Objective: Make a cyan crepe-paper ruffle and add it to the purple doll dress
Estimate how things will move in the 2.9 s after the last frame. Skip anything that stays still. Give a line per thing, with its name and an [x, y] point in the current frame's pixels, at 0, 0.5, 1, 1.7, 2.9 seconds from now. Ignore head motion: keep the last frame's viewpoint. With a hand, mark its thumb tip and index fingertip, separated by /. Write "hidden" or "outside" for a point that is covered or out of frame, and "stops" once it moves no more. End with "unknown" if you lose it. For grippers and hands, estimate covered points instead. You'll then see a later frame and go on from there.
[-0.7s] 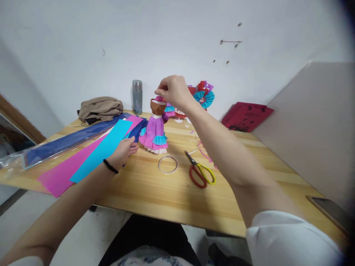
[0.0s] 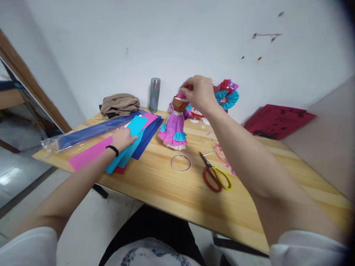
cyan crepe-paper strip: [131, 139] [132, 138] [133, 140] [125, 129] [148, 159]
left hand: [139, 138]/[132, 138] [135, 138]/[129, 138] [133, 133]/[126, 133] [118, 115]/[131, 120] [134, 160]/[139, 171]
right hand: [184, 89]/[181, 90] [182, 91]/[180, 88] [162, 125]/[158, 120] [128, 146]/[131, 141] [147, 161]/[142, 170]

